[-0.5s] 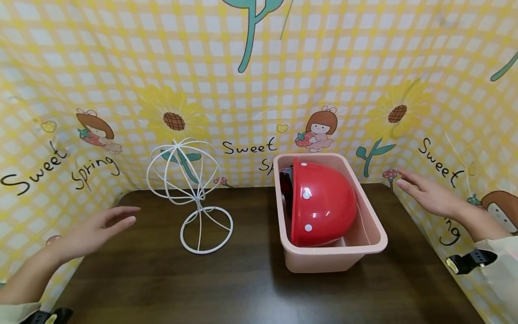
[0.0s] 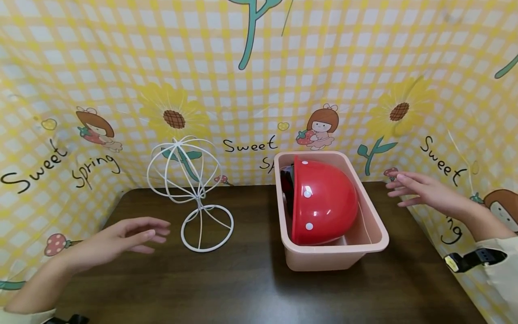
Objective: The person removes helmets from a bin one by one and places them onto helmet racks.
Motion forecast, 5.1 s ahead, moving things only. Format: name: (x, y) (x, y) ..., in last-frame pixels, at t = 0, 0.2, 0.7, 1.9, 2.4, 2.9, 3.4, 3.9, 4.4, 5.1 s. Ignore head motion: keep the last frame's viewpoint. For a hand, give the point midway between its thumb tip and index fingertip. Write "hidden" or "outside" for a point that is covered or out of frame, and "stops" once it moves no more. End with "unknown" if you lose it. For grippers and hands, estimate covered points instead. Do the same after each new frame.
red hard hat: (324, 202) (324, 202) (324, 202) (324, 202) (324, 202) (324, 202) (325, 202) (325, 201) (324, 198) (324, 184)
left hand: (155, 227) (164, 230) (192, 223) (270, 189) (283, 190) (292, 199) (293, 202) (295, 199) (290, 192) (282, 172)
right hand: (383, 175) (379, 181) (363, 193) (357, 200) stops

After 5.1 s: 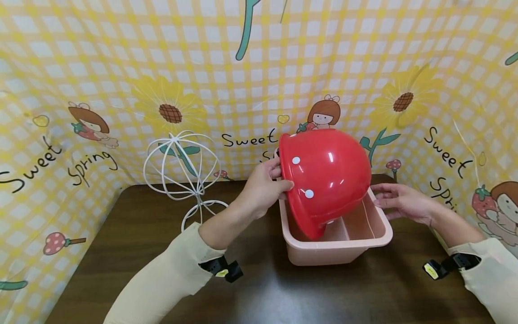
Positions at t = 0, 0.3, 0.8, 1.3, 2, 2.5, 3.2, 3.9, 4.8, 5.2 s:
red hard hat: (325, 179) (322, 170) (319, 148) (318, 131) (320, 119) (315, 121) (308, 119) (278, 105) (215, 103) (192, 115)
left hand: (283, 168) (277, 165) (268, 155) (265, 146) (271, 142) (270, 140) (265, 141) (236, 130) (177, 135) (155, 142)
right hand: (360, 194) (359, 195) (361, 189) (351, 163) (347, 145) (341, 146) (334, 144) (309, 133) (256, 130) (231, 139)

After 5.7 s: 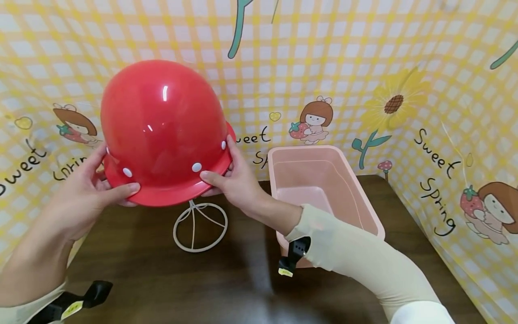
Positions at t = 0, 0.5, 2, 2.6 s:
red hard hat: (165, 132) (165, 150) (171, 165) (171, 166)
left hand: (127, 159) (129, 174) (133, 189) (112, 191)
right hand: (206, 153) (202, 166) (206, 181) (218, 179)

